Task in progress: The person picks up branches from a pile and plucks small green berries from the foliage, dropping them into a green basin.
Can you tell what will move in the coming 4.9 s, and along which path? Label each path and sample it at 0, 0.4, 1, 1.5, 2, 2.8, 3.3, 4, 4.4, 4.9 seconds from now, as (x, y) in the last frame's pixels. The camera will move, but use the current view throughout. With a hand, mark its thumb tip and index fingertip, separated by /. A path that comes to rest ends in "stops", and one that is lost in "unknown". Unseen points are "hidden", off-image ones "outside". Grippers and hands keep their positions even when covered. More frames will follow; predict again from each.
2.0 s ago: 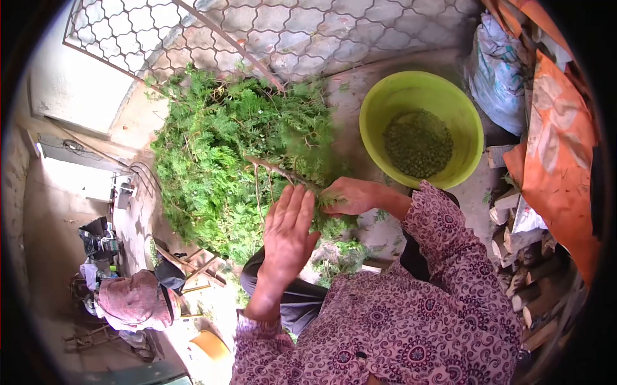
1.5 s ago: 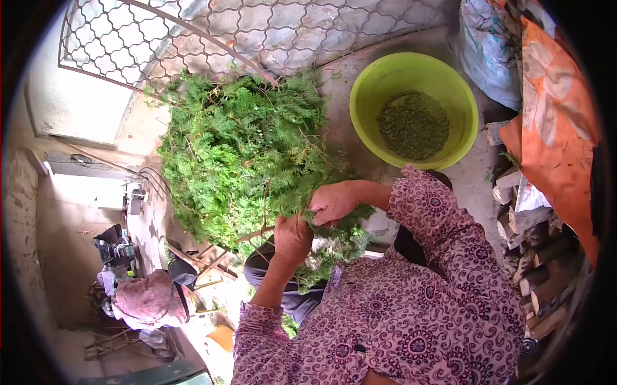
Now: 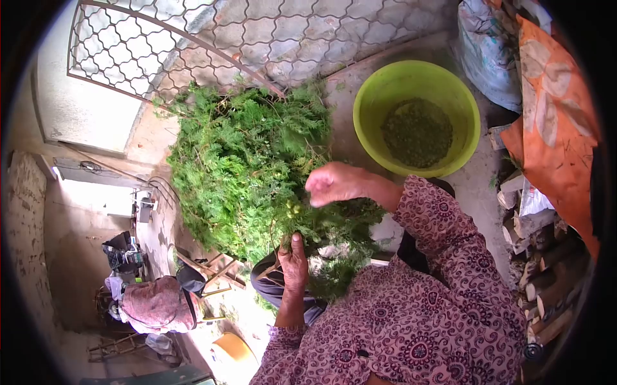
leafy cypress branch: (316, 234) (320, 232) (319, 233) (318, 231) (320, 228) (324, 221) stops
left hand: (297, 235)/(302, 231) (308, 236)/(313, 235) (304, 238)/(309, 246) (309, 235)/(313, 239) (309, 233)/(314, 237) (297, 226)/(306, 227) (296, 211)/(303, 210) (301, 215)/(302, 218) (295, 212)/(301, 215) (307, 209)/(302, 207)
right hand: (314, 203)/(312, 191) (309, 212)/(306, 202) (312, 189)/(312, 191) (312, 212)/(308, 209) (319, 203)/(311, 198) (350, 125)/(346, 117) (328, 203)/(329, 198) (322, 155)/(328, 154) (321, 192)/(320, 186) (313, 193)/(317, 188)

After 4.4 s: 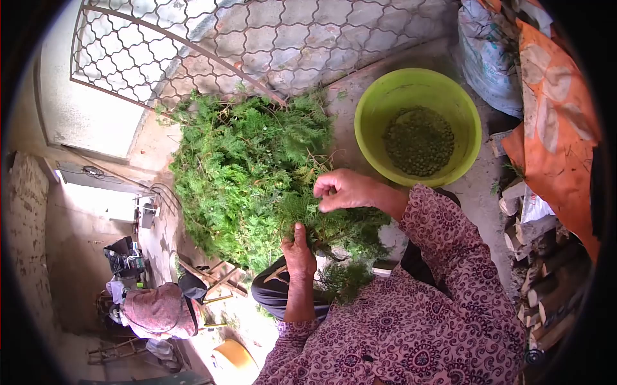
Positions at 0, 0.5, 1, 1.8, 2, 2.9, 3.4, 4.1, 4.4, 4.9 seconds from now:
leafy cypress branch: (321, 231) (321, 229) (320, 229) (319, 236) (319, 233) (324, 236) (325, 238) (303, 231) (293, 235) (282, 237)
left hand: (296, 223)/(302, 226) (308, 221)/(303, 218) (306, 230)/(300, 227) (306, 232)/(296, 218) (311, 227)/(298, 212) (317, 232)/(308, 218) (318, 231)/(308, 218) (256, 256)/(262, 246) (237, 256)/(238, 241) (211, 276)/(218, 266)
right hand: (321, 204)/(320, 198) (314, 205)/(318, 199) (315, 188)/(317, 190) (318, 223)/(319, 220) (315, 203)/(317, 204) (318, 217)/(316, 209) (321, 227)/(331, 215) (365, 128)/(362, 115) (346, 175)/(344, 166) (322, 219)/(310, 198)

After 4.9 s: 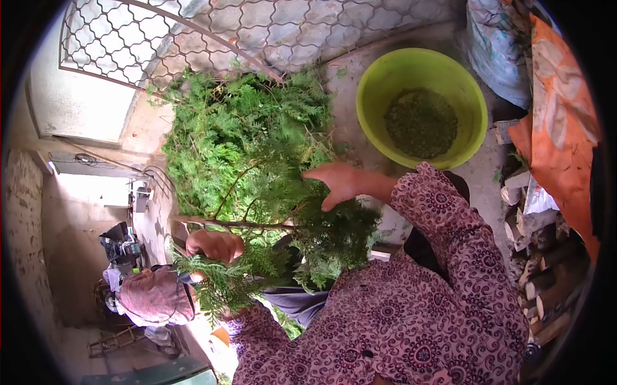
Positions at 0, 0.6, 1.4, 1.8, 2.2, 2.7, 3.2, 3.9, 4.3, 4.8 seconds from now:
leafy cypress branch: (282, 221) (295, 209) (329, 232) (331, 230) (337, 220) (331, 219) (328, 208) (332, 212) (327, 214) (309, 216)
left hand: (205, 269)/(213, 257) (247, 246)/(244, 235) (332, 225)/(328, 212) (331, 219)/(331, 216) (340, 216)/(341, 213) (326, 208)/(326, 206) (319, 205)/(316, 201) (272, 218)/(286, 218) (268, 223)/(282, 218) (244, 244)/(248, 230)
right hand: (324, 201)/(311, 178) (318, 207)/(317, 194) (328, 210)/(332, 204) (336, 209)/(332, 199) (329, 148)/(328, 151) (332, 203)/(329, 187) (330, 158)/(334, 162) (365, 152)/(361, 135) (330, 194)/(329, 186) (353, 199)/(347, 180)

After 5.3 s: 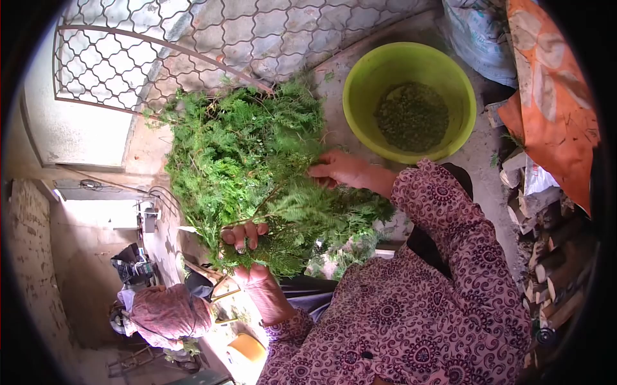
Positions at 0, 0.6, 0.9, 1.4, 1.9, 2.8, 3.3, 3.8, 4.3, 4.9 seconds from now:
leafy cypress branch: (294, 210) (293, 211) (295, 208) (302, 224) (325, 242) (322, 237) (323, 235) (325, 235) (323, 224) (317, 215)
left hand: (219, 244)/(232, 244) (217, 243)/(224, 235) (251, 229)/(253, 226) (345, 234)/(323, 200) (328, 224)/(326, 214) (310, 215)/(310, 211) (307, 217)/(304, 215) (319, 212)/(320, 213) (297, 225)/(293, 230) (267, 231)/(264, 231)
right hand: (309, 172)/(311, 177) (336, 213)/(330, 194) (328, 217)/(334, 200) (327, 228)/(328, 219) (317, 184)/(324, 182) (316, 208)/(322, 201) (313, 187)/(312, 185) (315, 207)/(321, 197) (325, 150)/(325, 148) (346, 136)/(345, 128)

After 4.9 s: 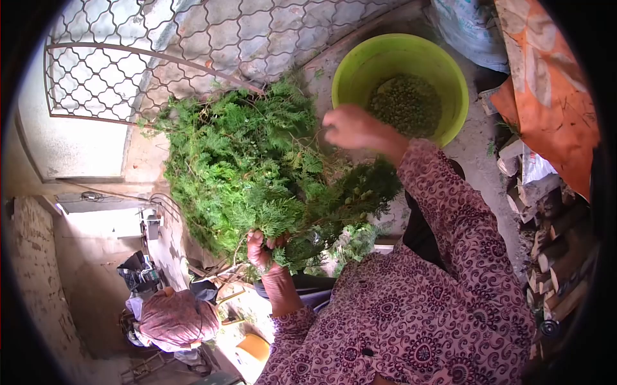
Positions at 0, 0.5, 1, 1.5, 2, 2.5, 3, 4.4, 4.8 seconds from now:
leafy cypress branch: (307, 217) (303, 225) (303, 210) (294, 219) (281, 192) (287, 175) (273, 182) (262, 154) (266, 147)
left hand: (258, 234)/(255, 234) (264, 228)/(271, 227) (286, 229)/(266, 221) (355, 201)/(351, 189) (308, 210)/(305, 200) (302, 213)/(298, 203) (289, 213)/(284, 201) (260, 176)/(260, 170) (265, 171)/(265, 166)
right hand: (332, 135)/(331, 127) (312, 216)/(324, 213) (311, 210)/(310, 202) (318, 213)/(321, 211) (307, 208)/(312, 206) (307, 219)/(310, 214) (294, 182)/(301, 184) (261, 162)/(263, 162) (264, 158)/(263, 159)

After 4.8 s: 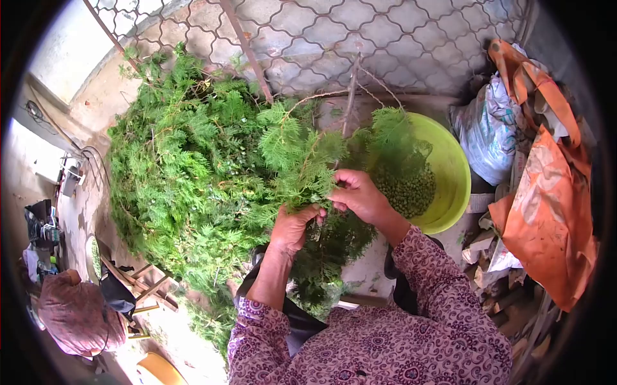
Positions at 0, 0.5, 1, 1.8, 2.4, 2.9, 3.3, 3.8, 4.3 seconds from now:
leafy cypress branch: (335, 178) (329, 175) (324, 182) (341, 186) (288, 177) (261, 176) (275, 182) (333, 199) (340, 183)
left hand: (317, 206)/(317, 199) (318, 213)/(317, 204) (320, 214)/(319, 209) (325, 222)/(325, 213) (272, 199)/(269, 190) (245, 193)/(248, 193) (258, 194)/(258, 194) (326, 228)/(328, 198) (328, 218)/(327, 202)
right hand: (329, 191)/(326, 191) (326, 199)/(319, 190) (331, 183)/(328, 178) (320, 214)/(319, 205) (384, 166)/(381, 166) (356, 182)/(354, 172) (325, 209)/(328, 206) (328, 202)/(326, 212) (332, 196)/(333, 205)

